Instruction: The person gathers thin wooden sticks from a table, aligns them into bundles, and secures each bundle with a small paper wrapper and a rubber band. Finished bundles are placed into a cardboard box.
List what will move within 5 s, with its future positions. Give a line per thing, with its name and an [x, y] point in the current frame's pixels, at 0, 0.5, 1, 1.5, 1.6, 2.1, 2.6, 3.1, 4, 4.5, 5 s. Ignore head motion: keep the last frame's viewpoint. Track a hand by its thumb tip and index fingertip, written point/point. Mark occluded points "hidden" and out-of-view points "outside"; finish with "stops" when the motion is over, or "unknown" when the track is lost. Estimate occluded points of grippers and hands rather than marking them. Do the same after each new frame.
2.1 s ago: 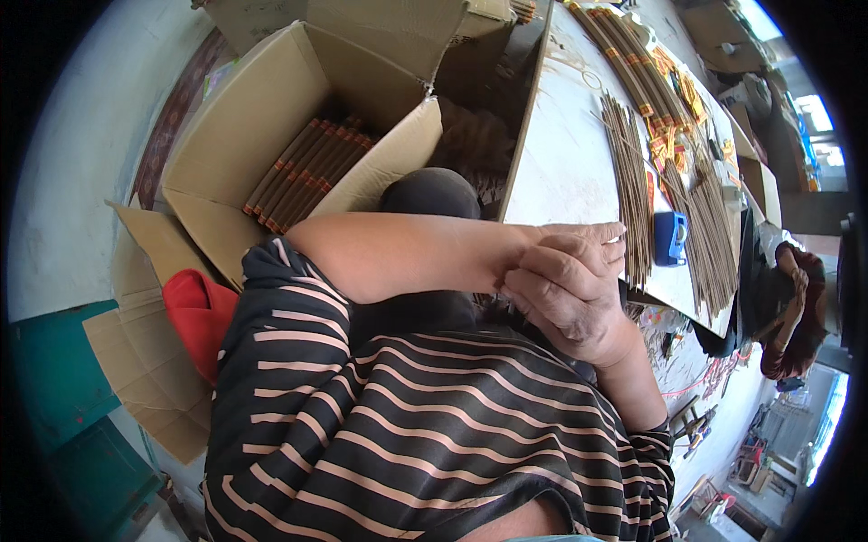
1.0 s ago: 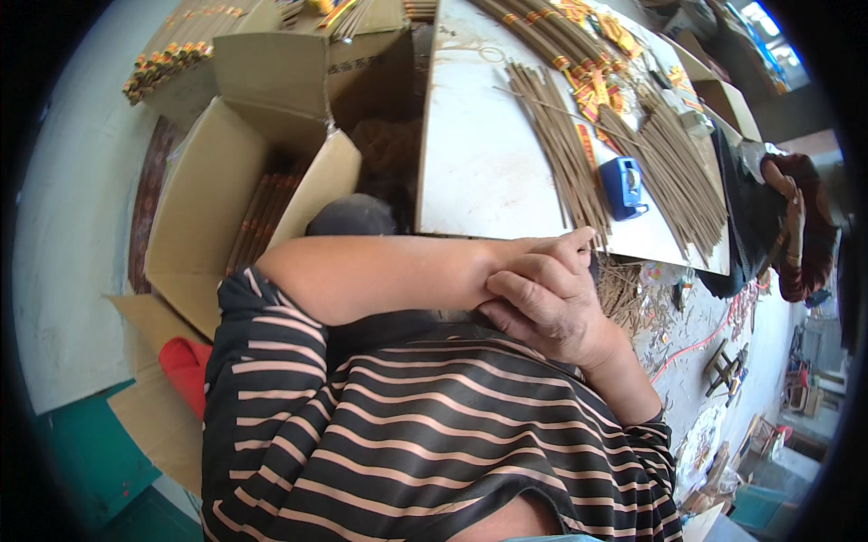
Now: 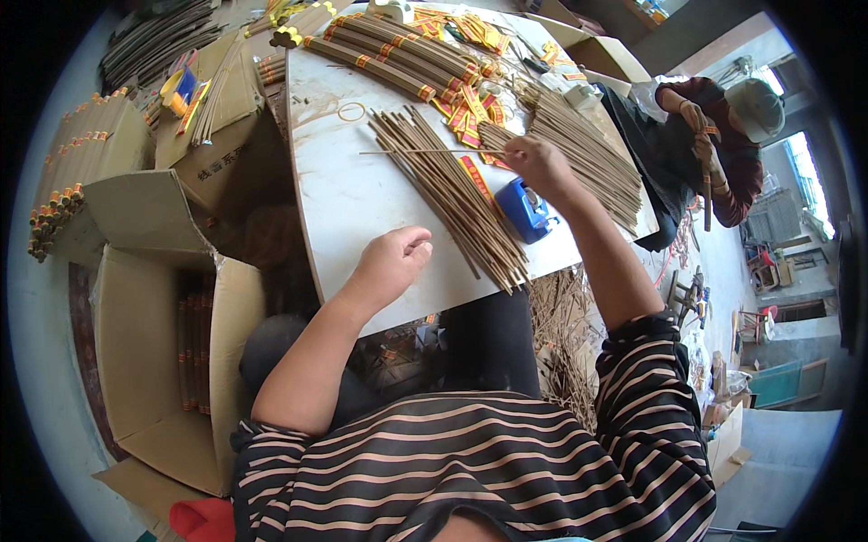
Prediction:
bundle of thin wooden sticks: [583, 152] [583, 152] [583, 152] [569, 150] [570, 147] [577, 131] [632, 73] [495, 108] [414, 162] [395, 155] [290, 191]
left hand: [427, 247]/[424, 237] [420, 235]/[420, 230] [429, 235]/[429, 231] [429, 233]/[427, 229] [428, 233]/[426, 229] [427, 235]/[427, 229] [421, 224]/[421, 219] [354, 193]/[364, 189] [356, 197]/[366, 193] [370, 194]/[374, 183] [401, 207]/[384, 186]
right hand: [512, 159]/[510, 154] [580, 174]/[579, 151] [577, 183]/[577, 153] [577, 178]/[577, 161] [577, 177]/[577, 160] [592, 165]/[591, 151] [616, 96]/[625, 88] [506, 84]/[507, 84] [425, 146]/[427, 137] [409, 137]/[410, 136] [287, 153]/[309, 128]

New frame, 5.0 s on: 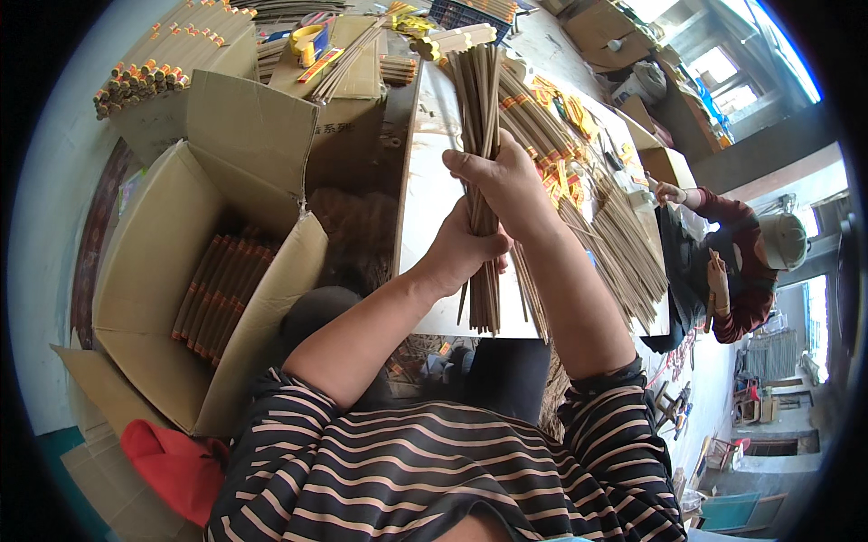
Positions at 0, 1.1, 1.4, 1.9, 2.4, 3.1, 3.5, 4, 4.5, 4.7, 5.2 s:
bundle of thin wooden sticks: [481, 183] [453, 247] [459, 252] [457, 252] [458, 249] [450, 251] stops
left hand: [512, 235]/[498, 214] [464, 197]/[461, 186] [456, 210]/[481, 195] [436, 218]/[481, 188] [452, 207]/[480, 189] [461, 202]/[454, 185] [462, 204]/[453, 190] [458, 202]/[448, 193] [463, 196]/[456, 193] [463, 199]/[455, 196] [463, 199]/[451, 198]
right hand: [448, 151]/[462, 140] [454, 324]/[448, 300] [475, 303]/[450, 300] [496, 289]/[455, 298] [494, 290]/[455, 298] [445, 323]/[446, 307] [444, 324]/[447, 308] [443, 319]/[453, 310] [445, 323]/[448, 313] [441, 318]/[449, 307] [440, 316]/[457, 311]

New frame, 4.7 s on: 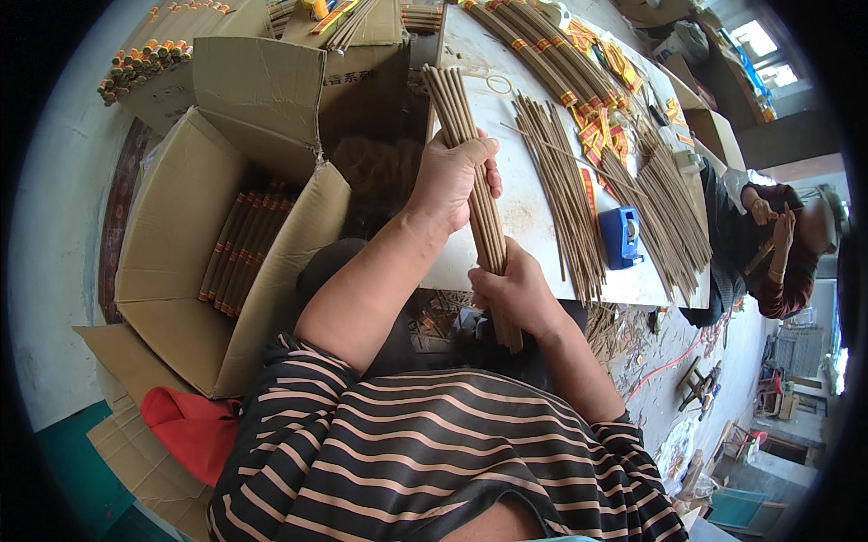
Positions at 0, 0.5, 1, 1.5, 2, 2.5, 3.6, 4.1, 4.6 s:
bundle of thin wooden sticks: [483, 206] [480, 207] [609, 122] [601, 170] [562, 210] [525, 260] [476, 224] [472, 227] [450, 202]
left hand: [497, 142]/[488, 139] [496, 141]/[483, 141] [663, 164]/[651, 146] [644, 187]/[631, 172] [623, 147]/[602, 137] [574, 160]/[552, 163] [477, 140]/[471, 147] [478, 151]/[472, 161] [458, 136]/[447, 155]
right hand: [472, 274]/[481, 262] [470, 272]/[490, 267] [511, 203]/[522, 181] [529, 191]/[550, 159] [519, 297]/[518, 270] [492, 313]/[506, 303] [468, 286]/[481, 279] [462, 285]/[476, 280] [479, 263]/[501, 241]

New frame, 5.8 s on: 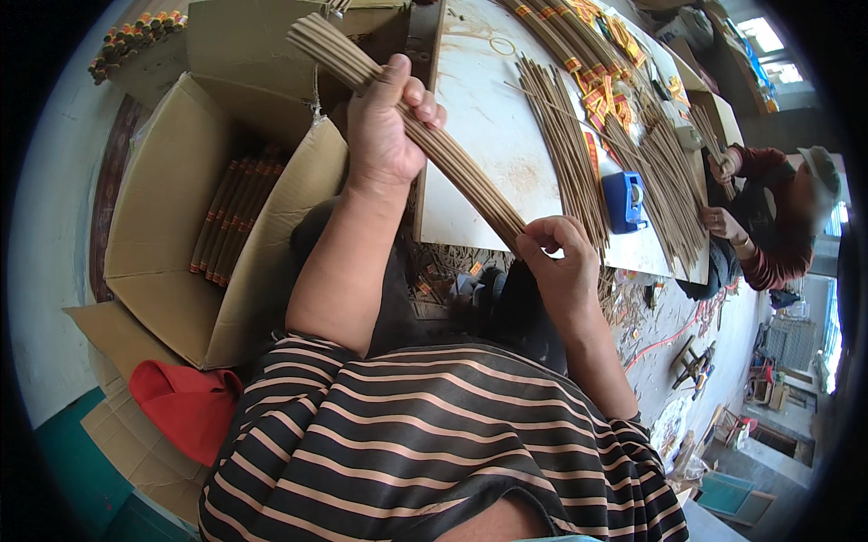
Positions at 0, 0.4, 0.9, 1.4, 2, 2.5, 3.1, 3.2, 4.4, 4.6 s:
bundle of thin wooden sticks: [423, 135] [423, 138] [425, 135] [431, 139] [442, 145] [468, 165] [466, 173] [468, 174] [466, 176] [461, 175]
single thin wooden stick: hidden hidden hidden [521, 205] [698, 358] hidden hidden hidden hidden hidden
left hand: [397, 56]/[397, 90] [379, 55]/[388, 81] [383, 55]/[393, 81] [380, 57]/[392, 81] [406, 63]/[412, 86] [456, 84]/[459, 111] [478, 106]/[472, 119] [480, 105]/[470, 118] [480, 108]/[466, 113] [478, 115]/[472, 119]
right hand: [523, 240]/[531, 233] [540, 251]/[542, 246] [536, 250]/[537, 249] [612, 291]/[615, 294] [745, 367]/[745, 367] [516, 237]/[502, 228] [463, 246]/[477, 243] [461, 253]/[470, 252] [454, 255]/[467, 250] [461, 244]/[479, 241]

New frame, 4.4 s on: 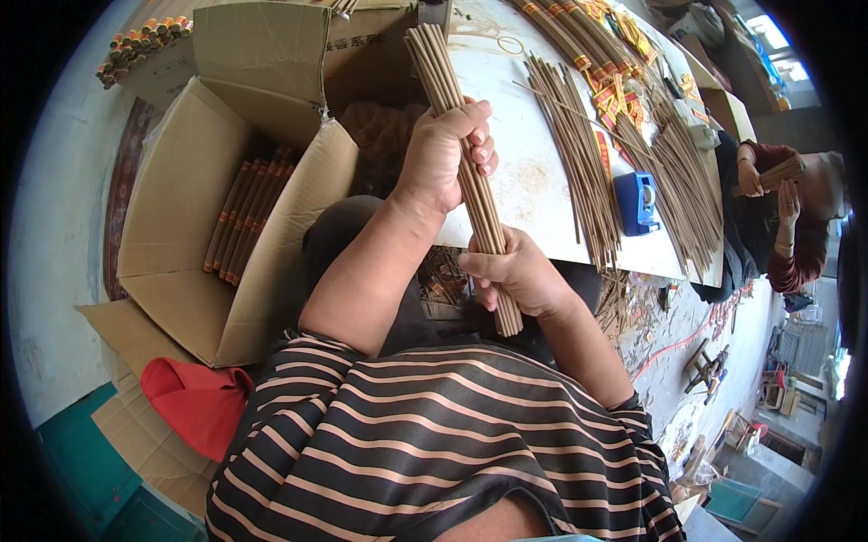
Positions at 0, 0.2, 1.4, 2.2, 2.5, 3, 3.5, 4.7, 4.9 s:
bundle of thin wooden sticks: [473, 179] [469, 177] [472, 180] [469, 176] [478, 162] [464, 148] [444, 140] [457, 150] [458, 147]
left hand: [486, 110]/[473, 115] [486, 116]/[479, 121] [480, 108]/[469, 116] [476, 102]/[463, 112] [503, 120]/[490, 141] [489, 108]/[479, 128] [451, 82]/[443, 108] [478, 102]/[470, 102] [478, 104]/[466, 105]
right hand: [462, 258]/[475, 253] [470, 247]/[489, 243] [466, 258]/[479, 255] [466, 257]/[479, 252] [472, 237]/[487, 230] [486, 223]/[505, 220] [531, 268]/[538, 255] [462, 241]/[474, 239] [459, 249]/[472, 248]

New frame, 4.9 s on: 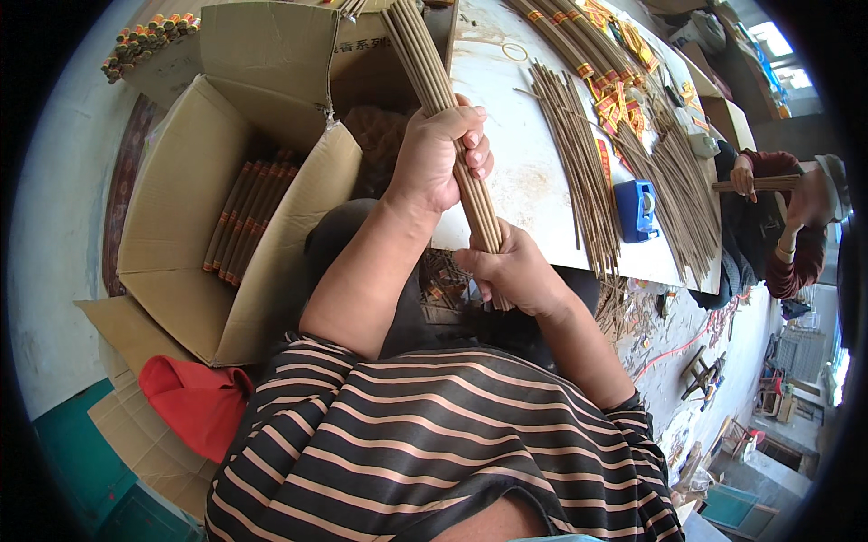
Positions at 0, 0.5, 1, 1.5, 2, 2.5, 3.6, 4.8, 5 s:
bundle of thin wooden sticks: [460, 152] [459, 159] [459, 150] [456, 145] [446, 145] [452, 148] [457, 143] [455, 132] [454, 132]
right hand: [460, 253]/[472, 252] [473, 237]/[488, 238] [465, 240]/[484, 241] [466, 236]/[487, 237] [463, 247]/[484, 246] [461, 243]/[483, 245] [465, 236]/[482, 237] [481, 222]/[500, 219] [483, 220]/[498, 217]

